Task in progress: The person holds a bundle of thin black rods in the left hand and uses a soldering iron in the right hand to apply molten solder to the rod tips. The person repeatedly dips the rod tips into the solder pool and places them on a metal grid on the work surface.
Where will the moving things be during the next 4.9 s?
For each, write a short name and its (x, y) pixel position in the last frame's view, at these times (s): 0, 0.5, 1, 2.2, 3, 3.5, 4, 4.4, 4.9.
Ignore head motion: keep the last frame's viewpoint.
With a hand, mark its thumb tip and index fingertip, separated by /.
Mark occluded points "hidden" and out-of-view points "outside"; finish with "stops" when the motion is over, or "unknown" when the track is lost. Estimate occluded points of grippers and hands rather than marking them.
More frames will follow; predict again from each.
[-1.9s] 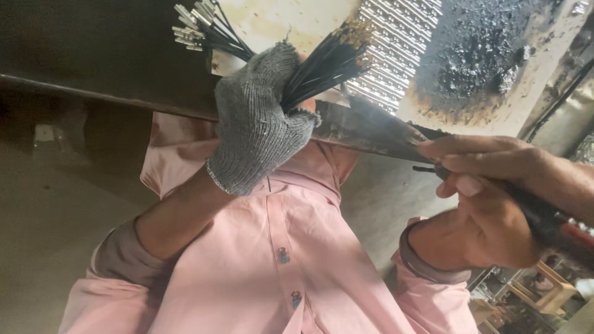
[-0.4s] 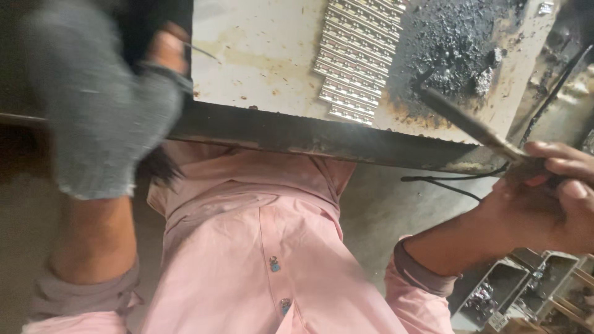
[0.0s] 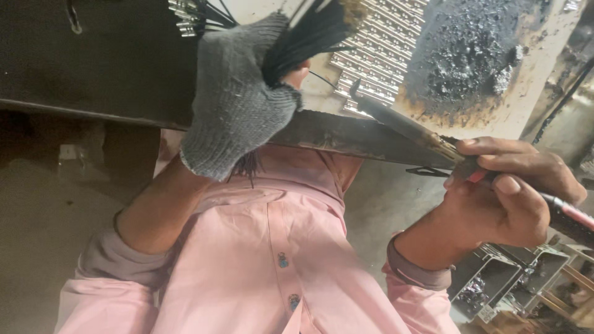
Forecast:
bundle of thin black wires: (278, 60) (285, 67) (288, 63) (289, 61) (300, 59) (294, 59) (238, 44) (283, 34) (301, 42)
soldering iron with red and black handle: (469, 165) (449, 158) (554, 158) (479, 156) (456, 138) (586, 163) (565, 143) (475, 135) (459, 118)
left hand: (306, 60)/(299, 53) (298, 74)/(292, 48) (299, 65)/(295, 55) (318, 63)/(317, 46) (312, 75)/(311, 46) (301, 59)/(303, 41) (264, 44)/(270, 41) (307, 37)/(312, 34) (314, 53)/(312, 6)
right hand: (521, 177)/(505, 179) (497, 143)/(469, 141) outside/(593, 164) (514, 161)/(505, 161) (504, 129)/(489, 133) outside outside/(589, 152) (502, 144)/(510, 143) (506, 116)/(488, 118)

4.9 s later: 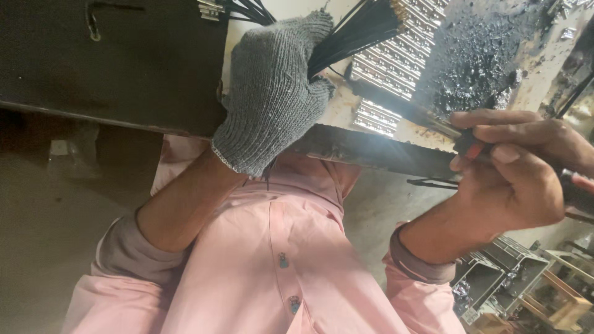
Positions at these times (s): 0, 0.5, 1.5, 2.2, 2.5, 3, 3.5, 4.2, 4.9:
bundle of thin black wires: (317, 60) (318, 57) (307, 65) (321, 61) (322, 62) (327, 58) (148, 11) (305, 41) (323, 43)
soldering iron with red and black handle: (467, 142) (562, 159) (537, 179) (483, 155) (476, 153) (523, 154) (562, 170) (495, 150) (478, 124)
left hand: (329, 71)/(331, 27) (329, 72)/(329, 40) (332, 70)/(328, 62) (330, 72)/(338, 52) (329, 78)/(333, 43) (335, 78)/(335, 30) (204, 25)/(217, 22) (332, 50)/(331, 45) (330, 56)/(326, 33)
right hand: (512, 144)/(495, 144) outside (587, 202)/(565, 199) (529, 166)/(513, 172) (523, 154)/(503, 156) (584, 161)/(567, 151) outside/(579, 178) (548, 165)/(528, 164) (532, 118)/(518, 125)

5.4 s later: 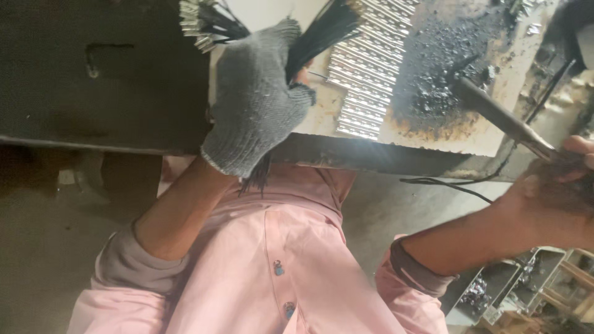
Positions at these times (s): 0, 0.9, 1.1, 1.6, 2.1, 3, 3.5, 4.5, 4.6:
bundle of thin black wires: (297, 60) (288, 70) (295, 69) (309, 67) (310, 66) (260, 65) (282, 69) (256, 64) (178, 37)
soldering iron with red and black handle: (562, 162) (501, 163) (475, 154) (455, 137) (457, 129) (537, 159) (428, 137) (557, 175) (543, 167)
left hand: (303, 69)/(301, 52) (313, 76)/(321, 66) (315, 74)/(318, 70) (318, 75)/(320, 56) (315, 75)/(320, 59) (274, 70)/(280, 65) (296, 82)/(285, 63) (270, 77)/(271, 73) (234, 59)/(234, 54)
right hand: outside/(581, 161) (553, 176)/(530, 177) (514, 160)/(501, 166) (499, 139)/(482, 140) (503, 132)/(493, 130) (579, 176)/(558, 166) (462, 146)/(453, 145) outside/(583, 173) (590, 183)/(576, 175)

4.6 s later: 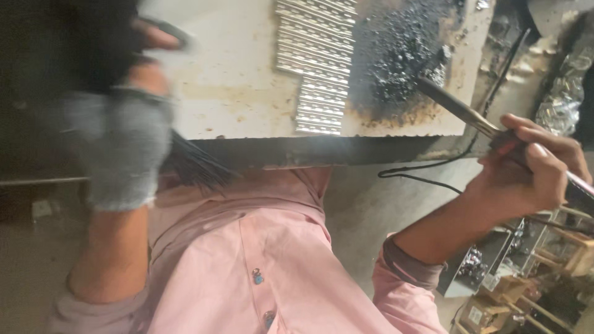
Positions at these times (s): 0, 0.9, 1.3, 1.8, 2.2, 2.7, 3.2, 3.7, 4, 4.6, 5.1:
bundle of thin black wires: (97, 56) (199, 49) (215, 51) (220, 49) (219, 46) (21, 50) (226, 53) (231, 53) (235, 55) (236, 48) (48, 35)
soldering iron with red and black handle: (504, 142) (427, 125) (401, 108) (395, 102) (510, 131) (495, 133) (432, 128) (419, 120) (411, 114) (514, 122) (499, 132)
left hand: (167, 71)/(166, 66) (237, 54)/(231, 52) (239, 50)/(238, 39) (240, 43)/(240, 35) (237, 49)/(235, 38) (87, 44)/(90, 38) (242, 57)/(256, 42) (252, 51)/(255, 40) (251, 49)/(254, 39) (251, 57)/(251, 44) (110, 21)/(102, 19)
right hand: (549, 152)/(535, 146) (467, 124)/(453, 133) (440, 104)/(433, 111) (434, 93)/(422, 98) (558, 137)/(535, 127) (538, 139)/(516, 141) (474, 136)/(454, 133) (459, 121)/(449, 121) (450, 112)/(439, 115) (576, 137)/(562, 116) (537, 139)/(522, 142)

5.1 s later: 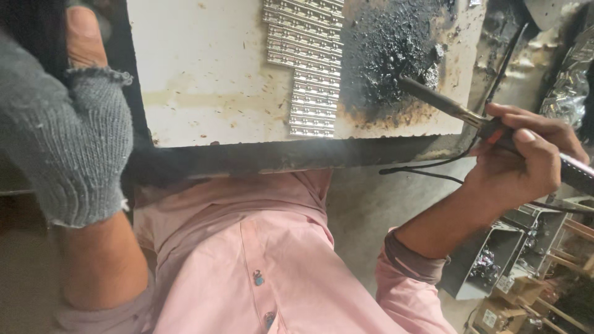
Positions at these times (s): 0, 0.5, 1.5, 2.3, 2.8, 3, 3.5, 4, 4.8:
bundle of thin black wires: (46, 51) (200, 56) (231, 45) (230, 44) (100, 56) (193, 70) (228, 54) (237, 52) (184, 49)
soldering iron with red and black handle: (494, 130) (463, 134) (384, 98) (511, 133) (487, 131) (492, 134) (418, 105) (405, 84) (489, 129)
left hand: (103, 36)/(97, 34) (236, 53)/(233, 47) (247, 47)/(237, 40) (235, 46)/(233, 37) (128, 50)/(128, 42) (225, 65)/(222, 55) (250, 42)/(242, 39) (247, 61)/(235, 45) (200, 57)/(205, 58)
right hand: (532, 136)/(518, 139) (506, 145)/(491, 138) (421, 90)/(409, 90) (556, 143)/(545, 128) (527, 140)/(511, 138) (531, 148)/(510, 139) (459, 106)/(451, 108) (440, 71)/(432, 90) (535, 140)/(514, 136)

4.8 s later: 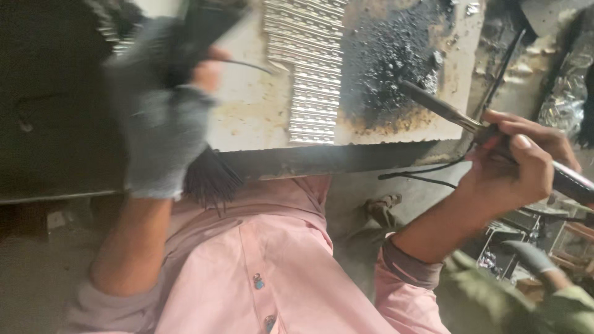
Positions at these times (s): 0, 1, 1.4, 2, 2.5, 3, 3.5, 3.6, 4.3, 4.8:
bundle of thin black wires: (186, 60) (215, 43) (222, 42) (216, 37) (209, 41) (205, 42) (151, 45) (48, 51) (204, 47) (214, 40)
soldering iron with red and black handle: (488, 135) (403, 94) (377, 95) (387, 196) (411, 251) (407, 277) (493, 147) (490, 140) (472, 129) (427, 113)
left hand: (202, 68)/(206, 68) (236, 38)/(234, 34) (236, 44)/(223, 32) (224, 31)/(222, 39) (232, 38)/(232, 30) (230, 41)/(236, 31) (168, 32)/(184, 35) (85, 29)/(113, 37) (230, 41)/(229, 27) (245, 34)/(247, 22)
right hand: (534, 147)/(513, 142) (446, 91)/(430, 91) (414, 90)/(401, 80) (414, 239)/(402, 220) (423, 300)/(428, 286) (430, 320)/(424, 290) (534, 153)/(522, 145) (527, 149)/(514, 145) (514, 138)/(495, 134) (466, 111)/(451, 110)

